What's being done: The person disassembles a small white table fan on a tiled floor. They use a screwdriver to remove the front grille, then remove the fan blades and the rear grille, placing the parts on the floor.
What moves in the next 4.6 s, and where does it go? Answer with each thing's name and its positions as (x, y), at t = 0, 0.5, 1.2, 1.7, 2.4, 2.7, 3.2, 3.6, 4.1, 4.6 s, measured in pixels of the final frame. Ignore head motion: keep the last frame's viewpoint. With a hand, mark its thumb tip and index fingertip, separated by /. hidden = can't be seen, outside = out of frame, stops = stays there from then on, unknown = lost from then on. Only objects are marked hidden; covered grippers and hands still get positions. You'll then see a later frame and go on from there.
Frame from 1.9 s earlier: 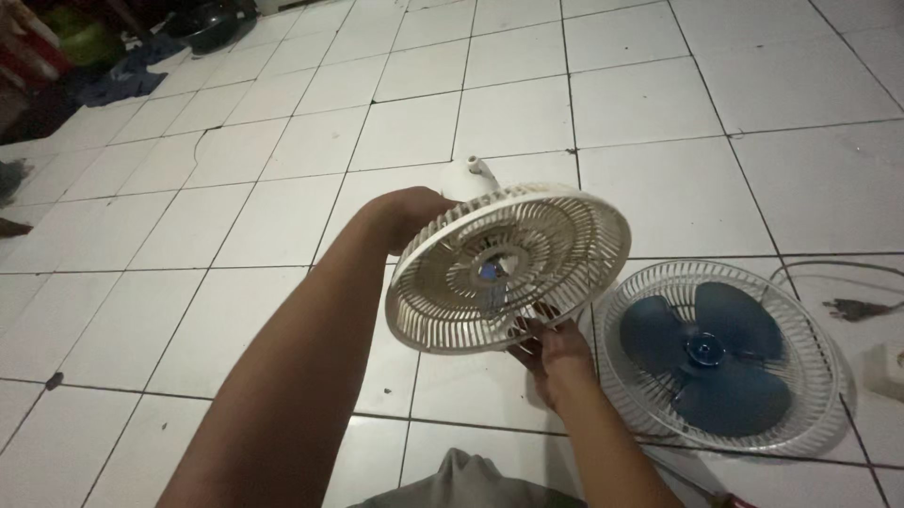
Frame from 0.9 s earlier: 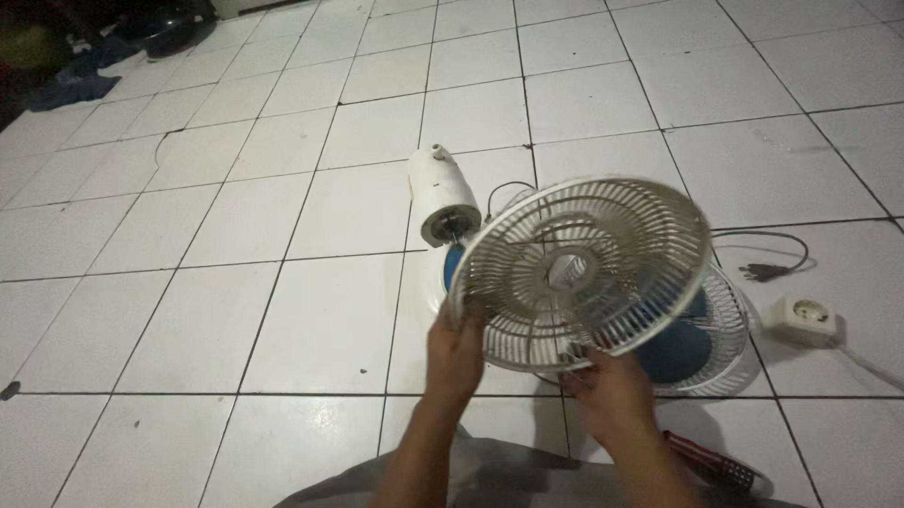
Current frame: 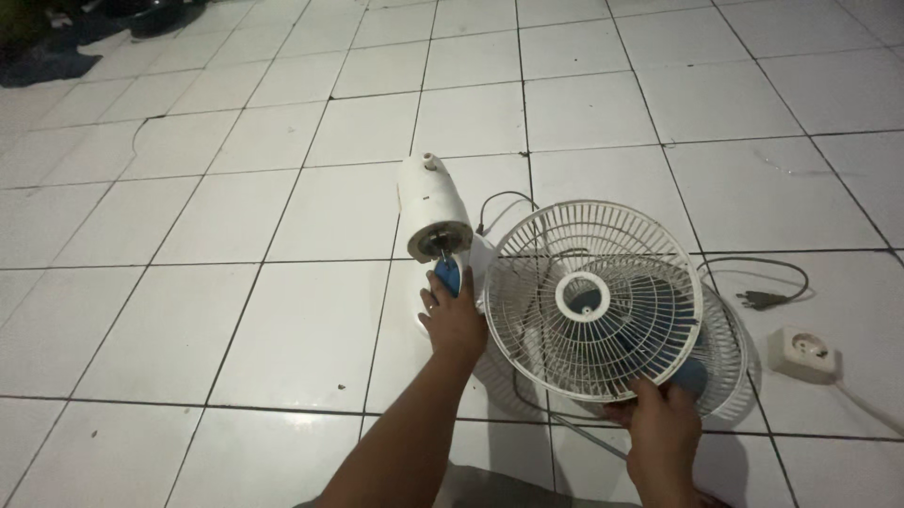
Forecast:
white rear fan grille with open hub: (583, 296) (578, 298) (501, 306) (490, 303) stops
white fan motor and base: (442, 243) (421, 246) (381, 260) stops
blue three-blade fan propeller: (641, 329) (641, 329) (641, 329) (641, 329) (663, 349) (657, 351) (652, 359) (661, 270) (599, 243) (602, 254)
left hand: (479, 314)/(466, 269) (464, 318)/(444, 270) (409, 324)/(407, 298) (515, 350)/(481, 314) (603, 422)/(601, 388) (597, 409)/(594, 392) (594, 419)/(599, 403) (586, 383)/(567, 340) (574, 397)/(553, 345) (527, 400)/(516, 369)
right hand: (638, 378)/(633, 377) (633, 384)/(624, 385) (557, 370)/(551, 372) (549, 371)/(554, 387) (640, 350)/(675, 331) (674, 359)/(682, 346) (662, 383)/(669, 366) (666, 303)/(675, 296) (597, 258)/(603, 262) (592, 368)/(618, 306)

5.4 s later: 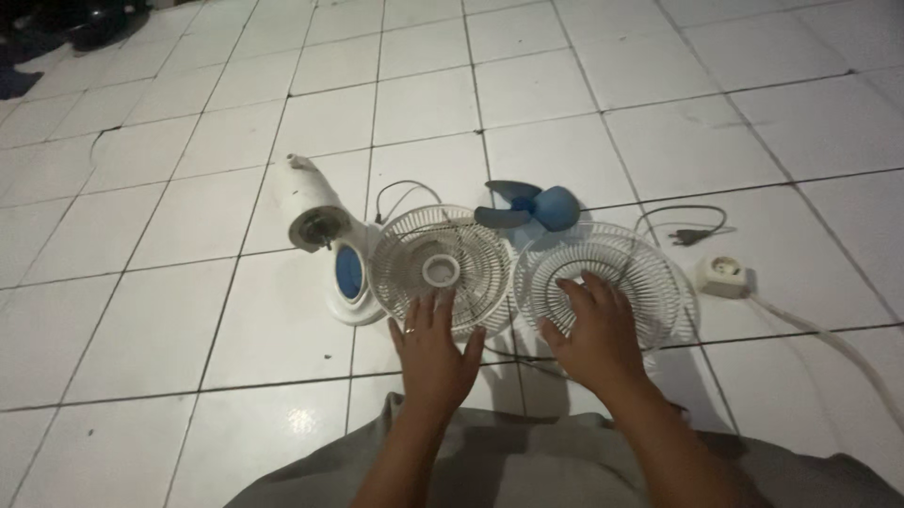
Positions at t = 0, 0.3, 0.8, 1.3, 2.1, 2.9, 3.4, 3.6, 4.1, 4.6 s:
left hand: (480, 332)/(448, 289) (483, 334)/(450, 289) (484, 345)/(455, 302) (486, 360)/(459, 312) (484, 357)/(452, 311) (471, 356)/(434, 309) (475, 355)/(440, 308) (484, 356)/(450, 311) (530, 345)/(501, 285) (519, 351)/(492, 293)
right hand: (546, 326)/(564, 285) (571, 311)/(598, 268) (579, 313)/(604, 273) (572, 323)/(600, 280) (557, 330)/(579, 283) (554, 340)/(577, 292) (550, 340)/(574, 292) (554, 338)/(574, 289) (601, 321)/(639, 268) (591, 303)/(623, 249)

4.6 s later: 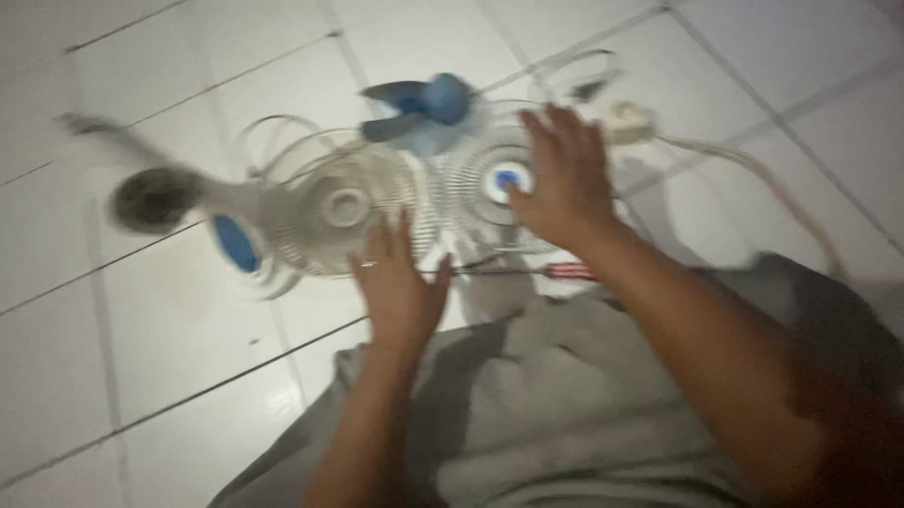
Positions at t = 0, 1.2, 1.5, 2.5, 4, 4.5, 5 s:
white rear fan grille with open hub: (343, 206) (343, 206) (343, 206) (343, 196) (329, 114) (260, 138) (296, 157)
left hand: (451, 261)/(403, 208) (342, 222)/(293, 207) (298, 231)/(263, 241) (323, 241)/(307, 252) (275, 220)/(237, 196) (167, 233)/(203, 219) (152, 237)/(213, 218)
right hand: (510, 185)/(527, 114) (391, 227)/(378, 158) (414, 258)/(405, 202) (425, 220)/(421, 178) (446, 150)/(466, 70) (392, 144)/(405, 56) (407, 164)/(413, 152)

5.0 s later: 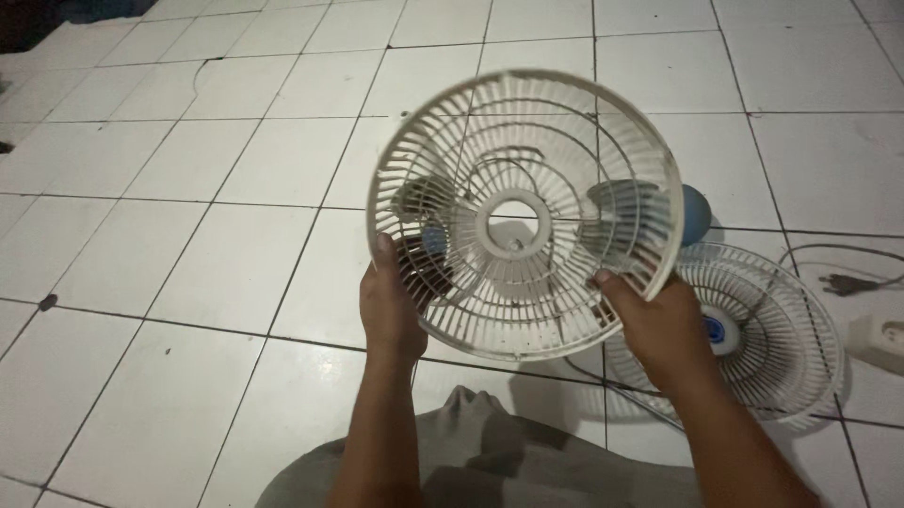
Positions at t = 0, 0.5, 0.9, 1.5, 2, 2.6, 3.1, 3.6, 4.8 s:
white rear fan grille with open hub: (513, 224) (588, 230) (550, 236) (494, 221) (493, 220) (531, 231) (509, 235) (509, 233) (504, 216)
white fan motor and base: (425, 199) (425, 199) (425, 199) (425, 199) (425, 199) (470, 146) (475, 131) stops
left hand: (379, 238)/(417, 237) (385, 244)/(486, 220) (435, 249)/(467, 244) (385, 247)/(391, 235) (360, 199)/(358, 184) (443, 151)/(487, 164) (392, 170)/(421, 162) (422, 225)/(426, 209) (428, 184)/(424, 177)
right hand: (607, 279)/(613, 266) (630, 306)/(624, 298) (691, 273)/(689, 252) (588, 258)/(639, 216) (576, 247)/(577, 252) (618, 246)/(624, 248) (605, 259)/(602, 250) (608, 249)/(611, 237) (582, 227)/(582, 226)

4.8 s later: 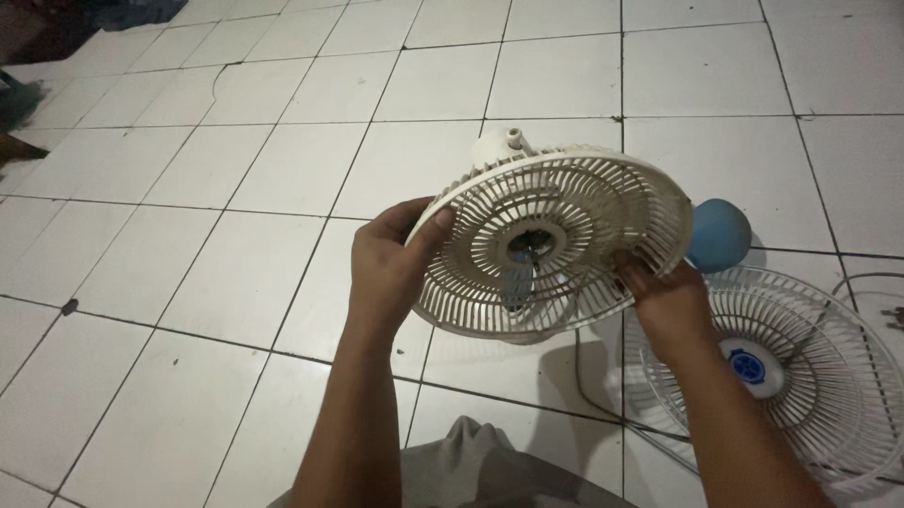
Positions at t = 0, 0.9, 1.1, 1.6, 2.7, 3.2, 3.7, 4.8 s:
white rear fan grille with open hub: (533, 246) (524, 241) (524, 240) (526, 238) (527, 236) (533, 237) (533, 238) (526, 227)
left hand: (448, 213)/(444, 202) (440, 224)/(438, 211) (439, 220)/(438, 208) (443, 220)/(441, 211) (475, 212)/(484, 170) (505, 207)/(519, 170) (515, 214)/(529, 176) (506, 268)/(513, 240)
right hand: (620, 255)/(620, 252) (631, 284)/(614, 250) (625, 281)/(617, 250) (614, 280)/(624, 241) (535, 243)/(545, 223) (523, 253)/(510, 281) (520, 250)/(508, 278) (537, 263)/(537, 254)

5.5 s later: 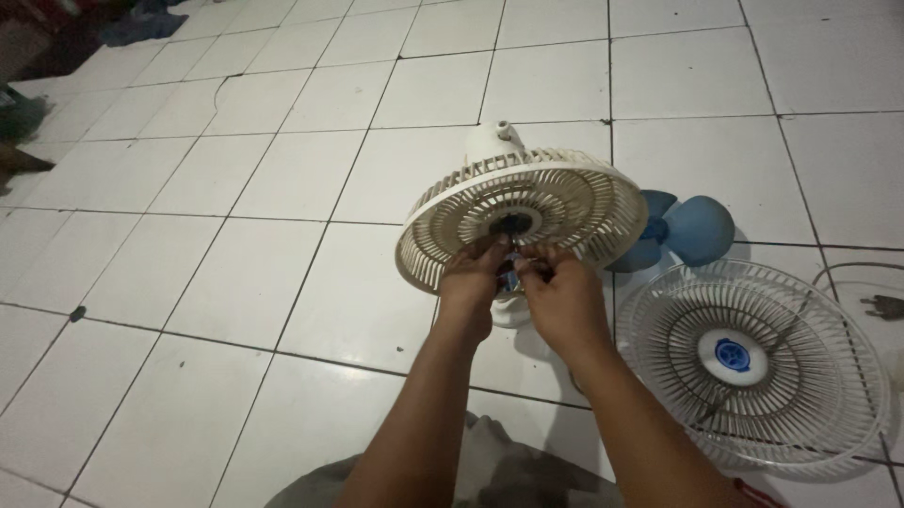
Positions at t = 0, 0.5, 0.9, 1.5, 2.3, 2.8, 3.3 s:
red-handled screwdriver: (747, 490) (747, 490) hidden hidden (598, 423) (582, 424) (559, 405)
small dark screw: (400, 349) (432, 335) (459, 325) (500, 308) (500, 294) (500, 284) (503, 260)
left hand: (502, 240)/(507, 235) (423, 316)/(419, 306) (394, 350)/(402, 349) (498, 306)/(509, 300) (499, 293)/(503, 290) (500, 283)/(507, 281) (501, 263)/(510, 258)
right hand: (521, 262)/(524, 258) (534, 299)/(538, 287) (597, 382)/(600, 373) outside/(716, 497) (605, 450)/(599, 399) (587, 447)/(581, 383) (560, 420)/(562, 362)

